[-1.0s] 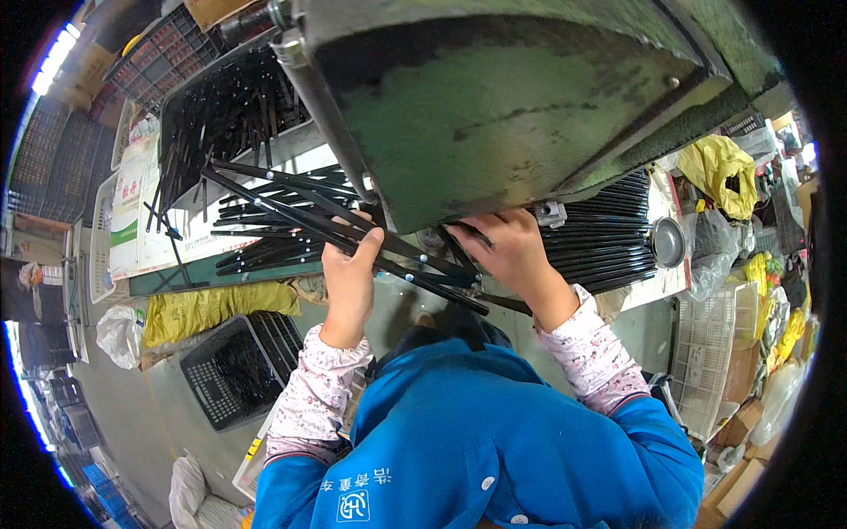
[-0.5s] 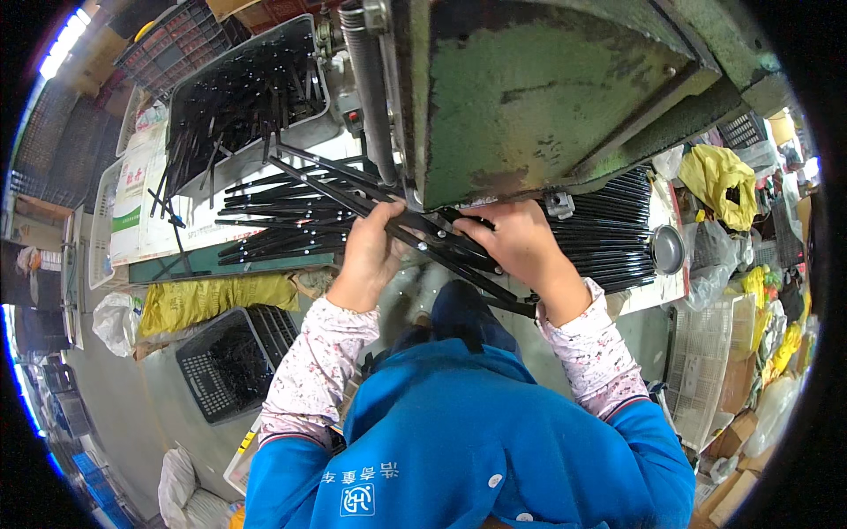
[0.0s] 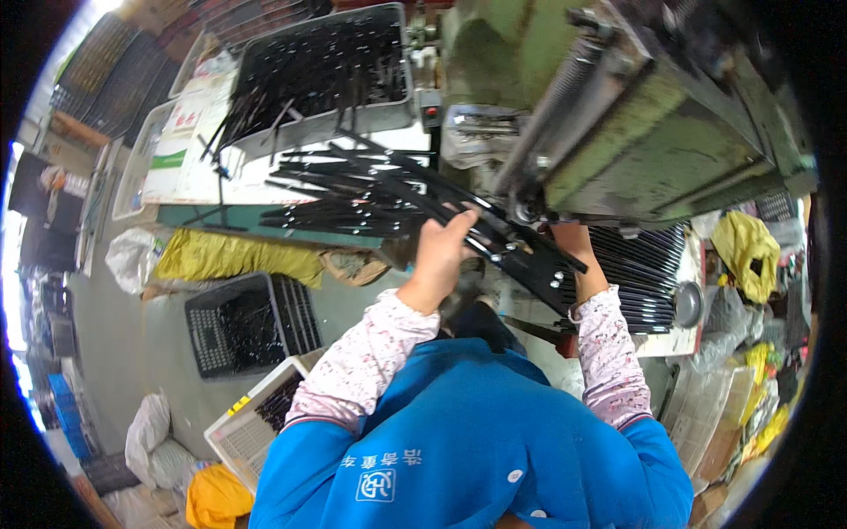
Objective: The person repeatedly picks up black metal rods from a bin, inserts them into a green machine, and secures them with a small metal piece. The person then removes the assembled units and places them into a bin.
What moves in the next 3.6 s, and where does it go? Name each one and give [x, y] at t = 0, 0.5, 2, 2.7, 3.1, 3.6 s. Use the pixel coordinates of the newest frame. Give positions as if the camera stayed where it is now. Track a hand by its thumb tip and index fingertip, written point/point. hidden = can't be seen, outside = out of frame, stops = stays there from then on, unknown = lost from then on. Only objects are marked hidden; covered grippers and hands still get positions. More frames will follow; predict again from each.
black folding rod assembly with rivets: [439, 209] [350, 190] [362, 169] [362, 169] hidden hidden
black hinged flat-bar linkage: hidden hidden [416, 244] [493, 256] [480, 272] [474, 275]
left hand: [471, 213]/[476, 214] [360, 191]/[368, 210] [335, 183]/[398, 189] [465, 200]/[470, 209] [449, 211]/[455, 221] [431, 234]/[423, 224]
right hand: [546, 231]/[548, 223] [536, 218]/[535, 209] [467, 322]/[471, 311] [524, 256]/[528, 249] [491, 221]/[496, 214] [566, 254]/[566, 250]

